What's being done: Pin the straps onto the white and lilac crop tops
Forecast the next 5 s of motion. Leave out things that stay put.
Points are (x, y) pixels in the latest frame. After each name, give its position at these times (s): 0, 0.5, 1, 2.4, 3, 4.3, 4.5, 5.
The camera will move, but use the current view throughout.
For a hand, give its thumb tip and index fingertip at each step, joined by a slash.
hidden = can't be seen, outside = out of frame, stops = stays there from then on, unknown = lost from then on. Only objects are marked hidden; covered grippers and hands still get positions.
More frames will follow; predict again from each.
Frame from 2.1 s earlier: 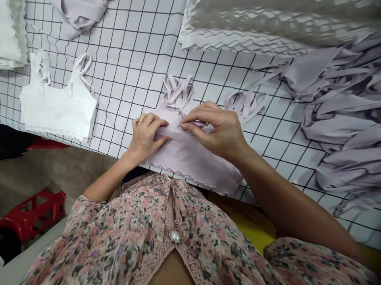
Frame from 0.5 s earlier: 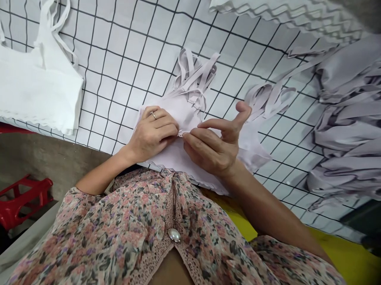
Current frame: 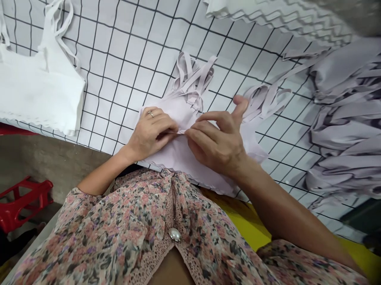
lilac crop top with straps: (189, 155) (202, 147) (197, 144) (191, 144) (180, 133) (198, 150) (199, 152) (207, 157)
left hand: (174, 129)/(175, 133) (177, 128)/(172, 129) (168, 117)/(162, 114) (156, 149)/(174, 131) (236, 86)/(259, 74) (251, 133)/(242, 138) (232, 144)/(227, 145) (265, 143)/(237, 136)
right hand: (186, 134)/(183, 140) (205, 77)/(205, 83) (190, 52)/(180, 52) (183, 170)/(204, 142) (254, 74)/(247, 76) (294, 79)/(263, 79) (293, 80)/(266, 77) (251, 117)/(250, 91)

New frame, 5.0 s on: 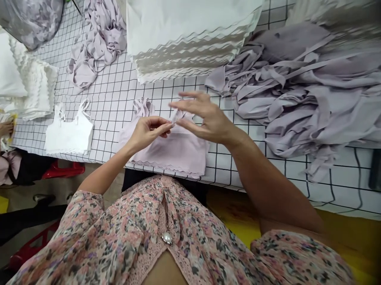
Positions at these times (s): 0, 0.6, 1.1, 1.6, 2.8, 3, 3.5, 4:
lilac crop top with straps: (167, 150) (174, 152) (174, 155) (175, 155) (173, 156) (173, 155) (173, 154) (168, 152)
left hand: (176, 127)/(171, 130) (178, 140)/(172, 136) (181, 140)/(176, 140) (180, 140)/(180, 142) (182, 139)/(180, 141) (181, 139)/(178, 142) (179, 137)/(178, 140) (177, 138)/(176, 138)
right hand: (176, 119)/(168, 109) (181, 130)/(180, 133) (181, 135)/(182, 139) (183, 137)/(184, 139) (176, 131)/(186, 141) (175, 132)/(189, 140) (180, 131)/(190, 133) (186, 89)/(198, 110)

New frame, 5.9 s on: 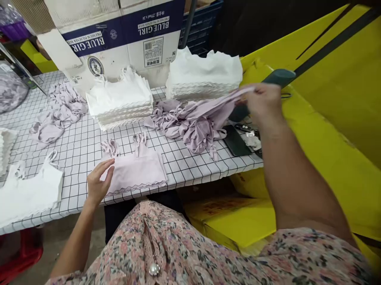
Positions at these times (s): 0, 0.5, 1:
lilac crop top with straps: hidden (250, 19) (172, 82)
left hand: (114, 167)/(116, 162) (166, 130)/(167, 125) (143, 92)/(151, 92)

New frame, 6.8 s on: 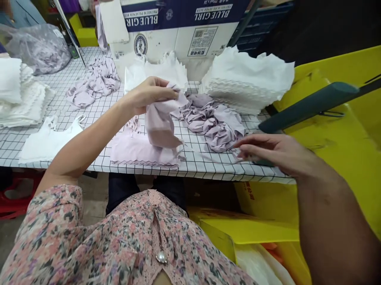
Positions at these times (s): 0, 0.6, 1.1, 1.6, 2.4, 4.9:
lilac crop top with straps: (162, 123) (178, 123) (179, 113) (190, 108) (170, 105) (155, 88)
left hand: (182, 96)/(178, 100) (170, 85)/(150, 90) (150, 77)/(136, 86) (152, 76)/(138, 83) (143, 82)/(129, 86) (114, 98)/(109, 100)

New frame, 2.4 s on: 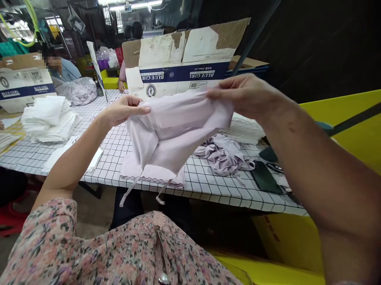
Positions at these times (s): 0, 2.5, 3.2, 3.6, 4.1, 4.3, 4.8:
lilac crop top with straps: (176, 128) (164, 117) (159, 157) (159, 166) (159, 170) (159, 170) (160, 175)
left hand: (157, 112)/(147, 114) (132, 122)/(128, 124) (128, 160)/(133, 160) (124, 170)/(132, 169) (144, 178)/(146, 162) (140, 164)/(142, 158) (144, 148)/(143, 149)
right hand: (197, 96)/(200, 101) (186, 124)/(189, 127) (187, 163)/(186, 166) (189, 180)/(185, 182) (172, 189)/(171, 169) (172, 174)/(169, 159) (146, 146)/(143, 148)

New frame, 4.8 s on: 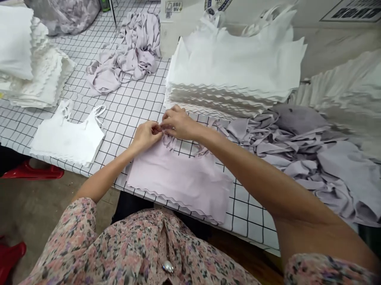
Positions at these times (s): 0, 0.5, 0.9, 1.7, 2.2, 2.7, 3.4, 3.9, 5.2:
lilac crop top with straps: (179, 179) (180, 182) (179, 182) (184, 193) (181, 188) (182, 188) (182, 182) (182, 184) (181, 186)
left hand: (162, 133)/(160, 134) (161, 135)/(161, 136) (158, 134)/(159, 136) (181, 153)/(186, 156) (180, 167)/(173, 166) (181, 167)/(172, 166) (169, 159)/(168, 160) (169, 162)/(161, 163) (170, 162)/(163, 166)
right hand: (165, 130)/(160, 130) (171, 124)/(174, 127) (190, 127)/(201, 129) (172, 164)/(176, 167) (177, 154)/(183, 159) (176, 153)/(184, 157) (172, 156)/(174, 157) (167, 158)/(170, 162) (167, 159)/(170, 165)

